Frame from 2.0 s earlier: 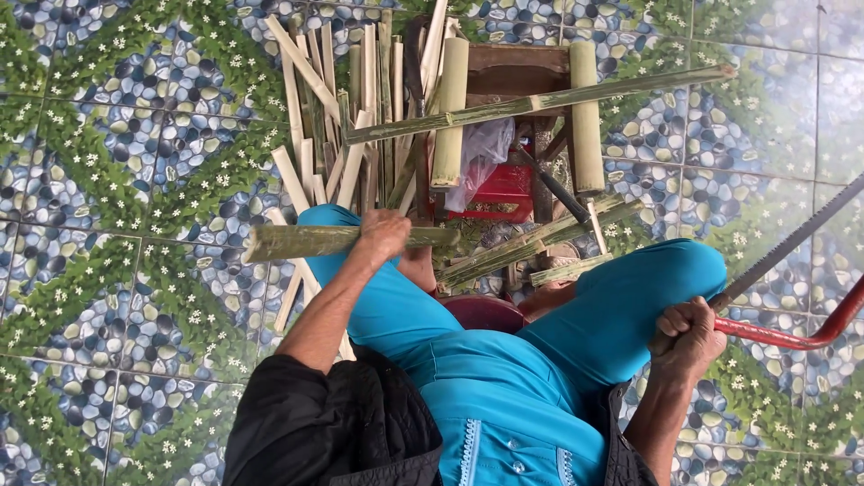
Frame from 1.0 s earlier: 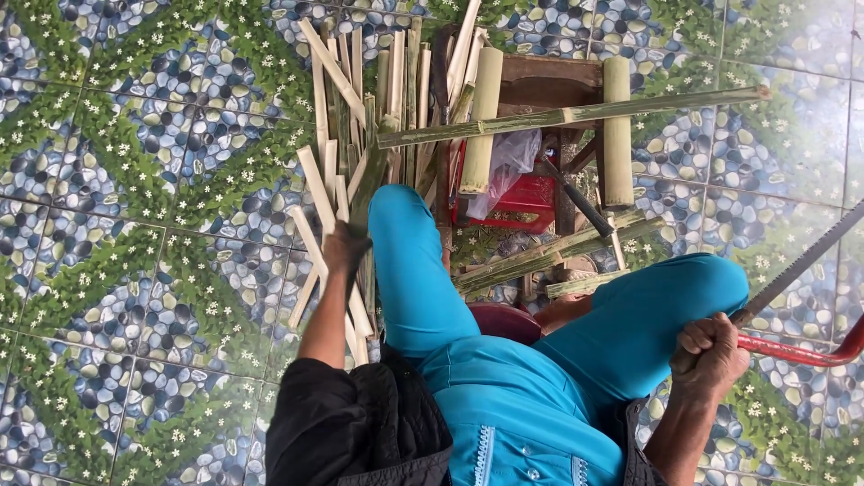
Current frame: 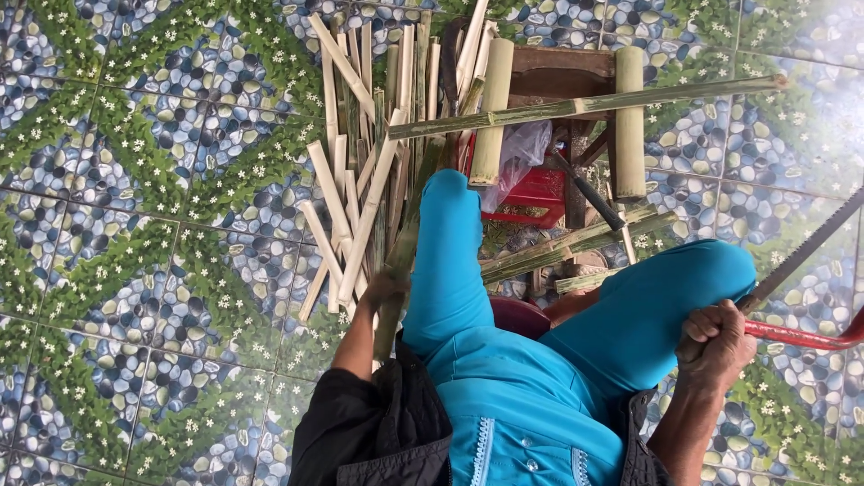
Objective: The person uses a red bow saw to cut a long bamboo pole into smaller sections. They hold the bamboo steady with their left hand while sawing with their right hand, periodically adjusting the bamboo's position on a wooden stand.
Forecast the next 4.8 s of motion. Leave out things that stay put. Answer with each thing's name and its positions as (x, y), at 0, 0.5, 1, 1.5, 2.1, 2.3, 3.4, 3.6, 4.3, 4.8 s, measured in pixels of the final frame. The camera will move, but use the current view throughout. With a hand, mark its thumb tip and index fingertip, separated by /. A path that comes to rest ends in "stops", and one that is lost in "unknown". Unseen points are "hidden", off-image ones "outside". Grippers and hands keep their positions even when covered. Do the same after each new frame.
red bow saw: (844, 337) (863, 334) (862, 339) outside (861, 326) (856, 328) (844, 334) (849, 328) outside outside
wide green bamboo slat: (402, 250) (400, 202) (323, 185) (354, 167) (441, 239) (455, 250) (446, 250) (446, 252) (482, 208) (494, 167)
left hand: (408, 291)/(402, 283) (394, 295)/(389, 283) (353, 258)/(339, 244) (407, 191)/(370, 172) (496, 291)/(451, 264) (501, 310)/(462, 274) (499, 285)/(453, 271) (500, 286)/(455, 271) (535, 209)/(506, 199) (529, 172)/(515, 152)

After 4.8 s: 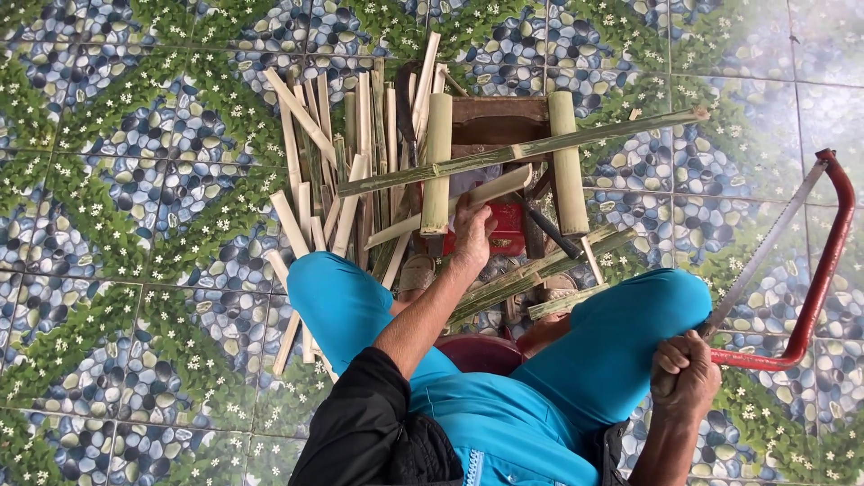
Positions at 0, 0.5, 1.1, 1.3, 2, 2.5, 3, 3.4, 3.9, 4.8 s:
red bow saw: (825, 277) (827, 273) (838, 278) (846, 352) (857, 323) outside outside outside outside (642, 156)
long narrow green bamboo strip: (521, 150) (521, 150) (521, 150) (521, 150) (519, 150) (487, 94) (425, 80) (365, 67) (450, 134) (451, 159)
wide green bamboo slat: (452, 207) (452, 203) (507, 202) stops
left hand: (487, 208)/(472, 189) (481, 219)/(472, 197) (507, 273)/(519, 267) (493, 199)/(502, 190) (496, 160)/(499, 141) (474, 107)/(470, 91) unknown
right hand: (687, 334)/(695, 348) (689, 334)/(697, 349) (687, 332)/(694, 351) (678, 328)/(683, 359) (637, 328)/(668, 332) (641, 329)/(672, 335) (647, 330)/(678, 337) (642, 327)/(670, 333) (617, 327)/(652, 323) (535, 326)/(564, 313)

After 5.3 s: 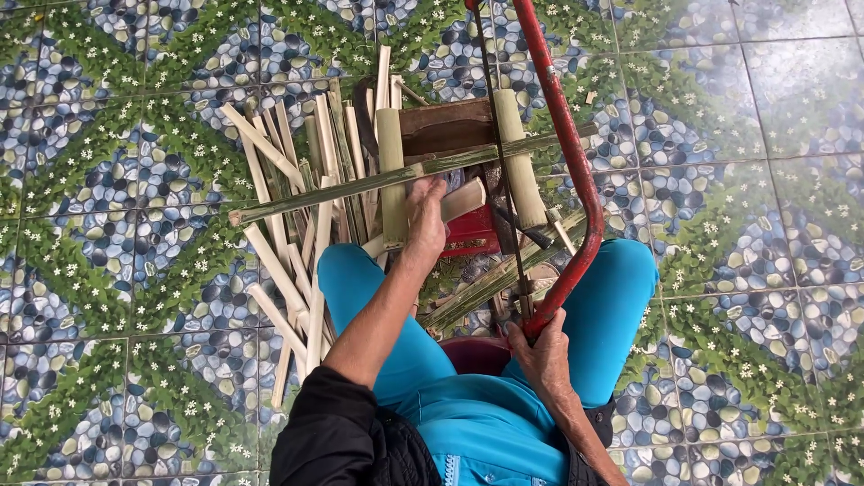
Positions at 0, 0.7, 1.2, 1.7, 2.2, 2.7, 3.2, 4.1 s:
red bow saw: (570, 142) (550, 139) (533, 135) (562, 124) (554, 126) (548, 107) (548, 109) (551, 99)
wide green bamboo slat: (448, 207) (448, 207) (448, 207) (448, 207) (448, 207) (421, 219) (415, 228) (280, 281)
left hand: (441, 180)/(434, 180) (489, 150)/(475, 151) (490, 159)/(474, 157) (491, 168)/(471, 158) (486, 162)/(476, 154) (465, 244)/(439, 213) (436, 232)/(420, 212) (285, 279)/(258, 285)
right hand: (508, 326)/(537, 310) (521, 329)/(543, 313) (527, 332)/(549, 307) (524, 317)/(543, 307) (520, 306)/(545, 298) (520, 307)/(545, 297) (532, 309)/(552, 294) (532, 304)/(552, 290)

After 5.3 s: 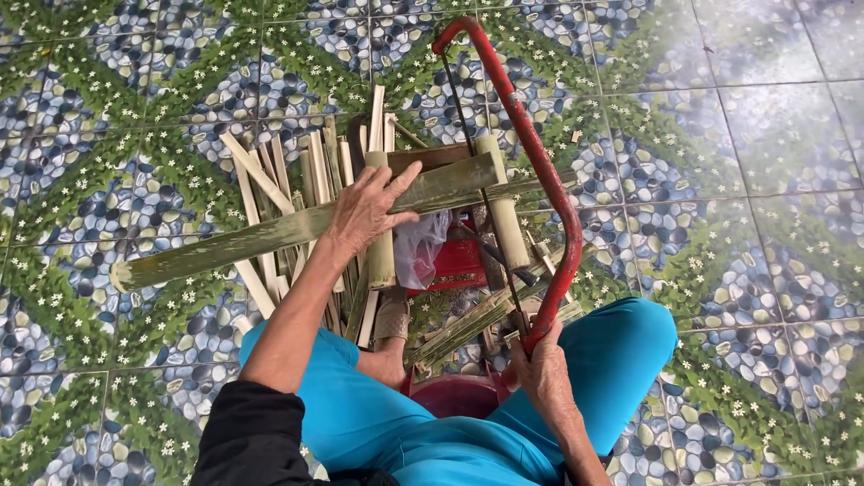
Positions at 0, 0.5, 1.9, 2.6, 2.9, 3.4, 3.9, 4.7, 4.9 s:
red bow saw: (536, 155) (538, 155) (549, 157) (538, 164) (534, 164) (530, 161) (545, 163) (527, 165) (518, 166)
long narrow green bamboo strip: (439, 203) (439, 203) (501, 189) (505, 189) (505, 188) (504, 188) (503, 188) (496, 190) (495, 191)
wide green bamboo slat: (313, 223) (303, 233) (304, 230) (307, 225) (304, 228) (307, 226) (306, 225) (299, 231) (296, 228)
left hand: (415, 217)/(415, 163) (406, 234)/(410, 182) (467, 212)/(461, 182) (464, 216)/(462, 183) (464, 213)/(459, 185) (467, 213)/(459, 183) (462, 214)/(460, 184) (455, 215)/(454, 182) (455, 216)/(454, 184)
right hand: (516, 344)/(533, 327) (515, 343)/(528, 324) (509, 346)/(533, 321) (510, 349)/(533, 328) (510, 349)/(533, 328) (504, 358)/(536, 330) stops

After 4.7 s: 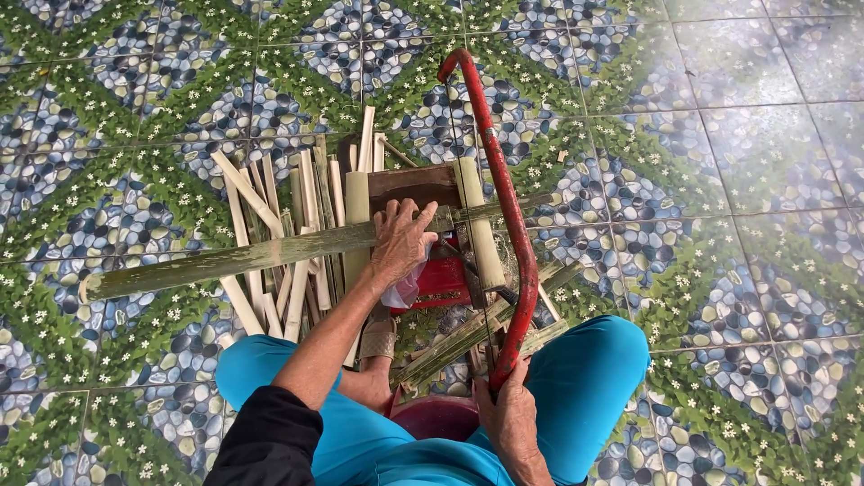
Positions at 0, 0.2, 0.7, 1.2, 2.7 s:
left hand: (434, 237)/(432, 204) (434, 238)/(433, 206) (435, 238)/(433, 206) (436, 238)/(433, 206) (453, 237)/(445, 205)
right hand: (476, 384)/(521, 353) (476, 384)/(516, 351) (476, 381)/(505, 359) stops

